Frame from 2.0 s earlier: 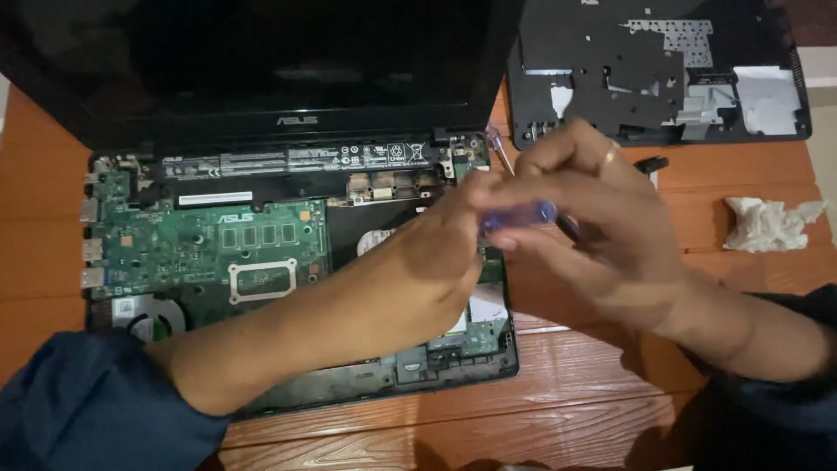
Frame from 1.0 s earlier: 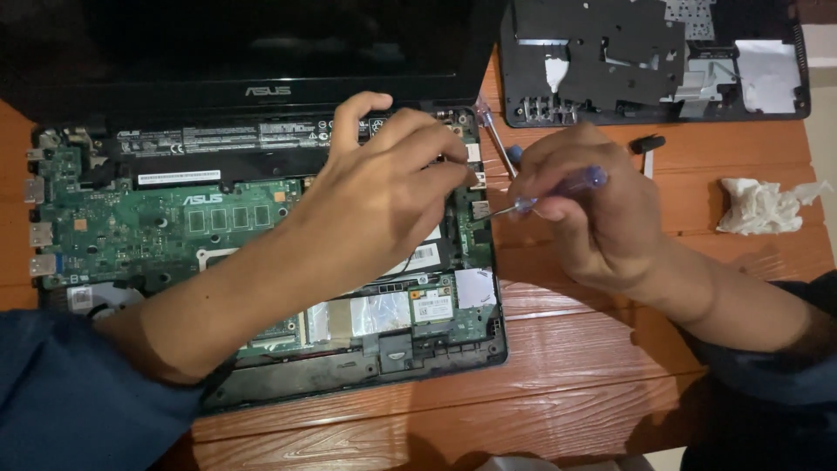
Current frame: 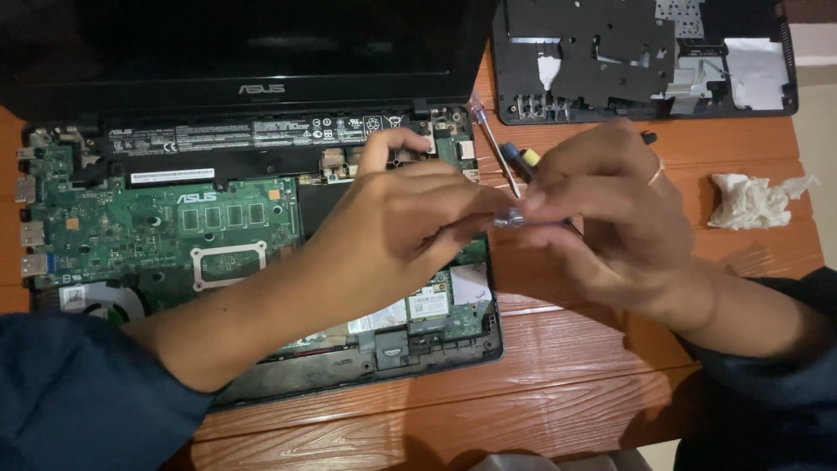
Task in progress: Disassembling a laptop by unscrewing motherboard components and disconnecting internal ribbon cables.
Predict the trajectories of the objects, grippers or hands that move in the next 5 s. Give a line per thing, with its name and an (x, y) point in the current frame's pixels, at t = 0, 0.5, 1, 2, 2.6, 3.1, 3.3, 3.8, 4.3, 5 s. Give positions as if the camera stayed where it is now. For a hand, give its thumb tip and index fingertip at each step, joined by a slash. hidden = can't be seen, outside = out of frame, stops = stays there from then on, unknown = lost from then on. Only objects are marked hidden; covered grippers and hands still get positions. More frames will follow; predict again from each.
purple translucent-handled screwdriver: (513, 218) (519, 208) (511, 217) (492, 253) (491, 256) (481, 274) (477, 273) (496, 283) (497, 276) (496, 276)
left hand: (485, 227)/(523, 209) (511, 247)/(510, 214) (514, 272)/(515, 191) (478, 286)/(483, 259) (473, 291)/(481, 260) (468, 290)/(456, 273) (463, 306)/(503, 279) (484, 342)/(486, 281) (495, 317)/(487, 272) (460, 280)/(474, 275)
right hand: (526, 233)/(535, 208) (531, 212)/(544, 134) (535, 232)/(526, 195) (550, 246)/(533, 217) (548, 250)/(523, 222) (514, 312)/(511, 276) (513, 271)/(508, 260) (513, 295)/(484, 278) (492, 299)/(510, 228) (511, 281)/(500, 246)

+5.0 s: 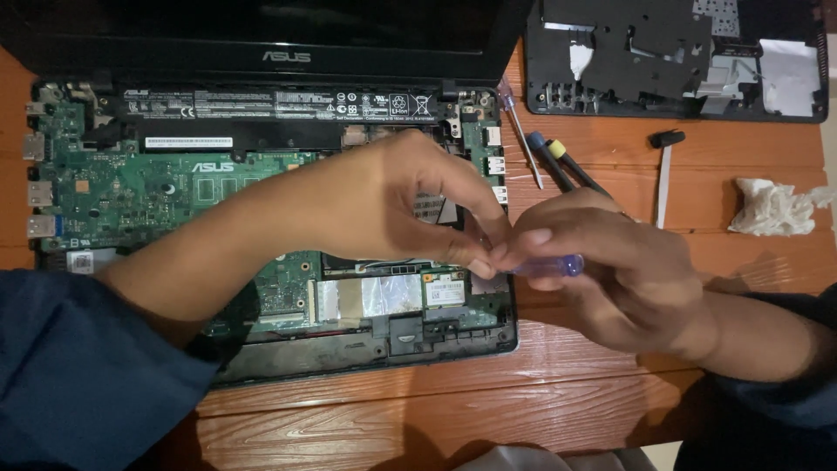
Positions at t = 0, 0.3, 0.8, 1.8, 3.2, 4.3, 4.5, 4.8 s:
purple translucent-handled screwdriver: (528, 267) (527, 267) (523, 267) (511, 249) (549, 300) (540, 304) (545, 311) (548, 324)
left hand: (493, 270)/(505, 265) (489, 272)/(503, 263) (488, 276)/(498, 269) (508, 287)/(549, 259) (529, 299)/(532, 297) (537, 311)/(543, 296) (529, 325)/(532, 296) (535, 329)/(512, 304)
right hand: (541, 273)/(534, 236) (551, 272)/(530, 236) (545, 273)/(532, 230) (536, 266)/(544, 247) (570, 320)/(549, 280) (594, 342)/(536, 312) (601, 331)/(533, 308) (580, 358)/(520, 311)

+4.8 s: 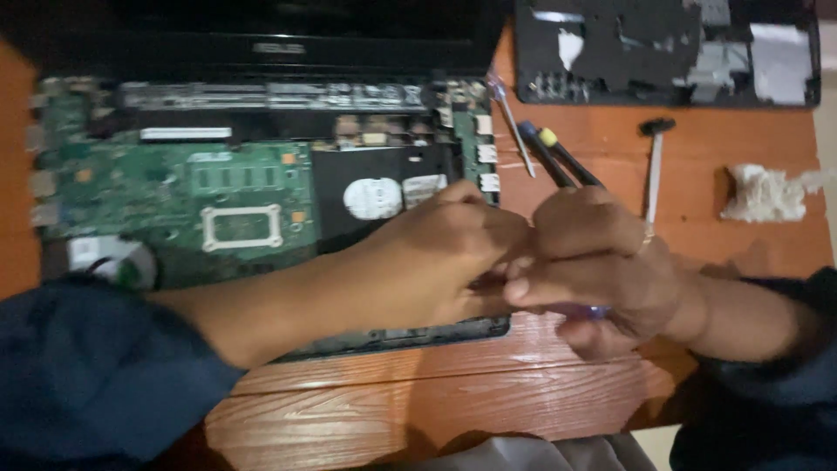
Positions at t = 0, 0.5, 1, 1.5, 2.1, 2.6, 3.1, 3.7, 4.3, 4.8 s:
purple translucent-handled screwdriver: (543, 301) (536, 288) (357, 69) (354, 87) (353, 98) (346, 87) (330, 106) (329, 114) (307, 129) (302, 137)
left hand: (532, 307)/(508, 283) (299, 117)/(325, 110) (305, 142)/(330, 112) (315, 150)/(336, 125) (319, 154)/(340, 133) (330, 101)/(353, 46) (357, 126)/(346, 45) (338, 128)/(355, 98) (310, 141)/(308, 116) (313, 152)/(309, 122)
right hand: (573, 331)/(514, 287) (528, 298)/(498, 259) (349, 72)/(357, 50) (354, 87)/(352, 67) (352, 98)/(338, 92) (339, 86)/(287, 18) (341, 93)/(307, 72) (327, 101)/(290, 80) (338, 115)/(296, 106) (334, 120)/(296, 118)

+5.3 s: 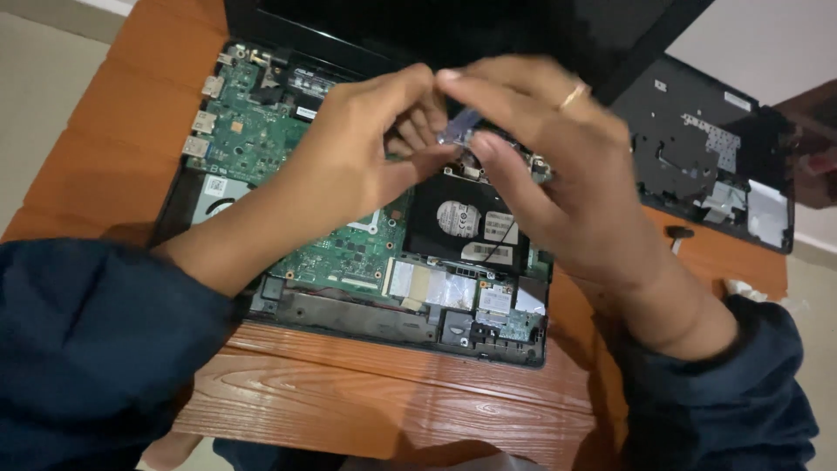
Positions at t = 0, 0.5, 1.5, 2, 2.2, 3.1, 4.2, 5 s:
purple translucent-handled screwdriver: (452, 133) (443, 110) (408, 81) (389, 91) stops
left hand: (459, 157)/(435, 131) (445, 128)/(457, 107) (418, 104)/(410, 82) (408, 107)/(389, 90) (408, 107)/(389, 88) (411, 106)/(392, 91) (404, 111)/(385, 85) (389, 116)/(391, 89)
right hand: (481, 136)/(450, 81) (482, 79)/(423, 71) (402, 91)/outside (408, 66)/(391, 57) (408, 66)/(390, 56) (407, 65)/(390, 58) (404, 59)/(404, 33) (402, 54)/(403, 17)

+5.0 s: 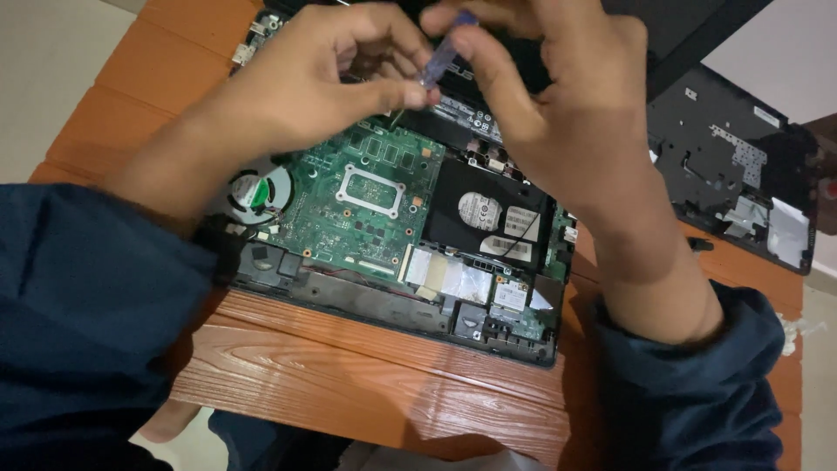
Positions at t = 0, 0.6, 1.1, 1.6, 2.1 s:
purple translucent-handled screwdriver: (432, 71) (345, 13) (323, 14) (325, 20) (330, 17)
left hand: (424, 98)/(428, 70) outside/(365, 2) (327, 12)/(340, 15) (330, 22)/(341, 28) (350, 51)/(309, 26)
right hand: (451, 30)/outside (496, 13)/outside (477, 36)/outside (471, 50)/outside (475, 42)/(457, 5)

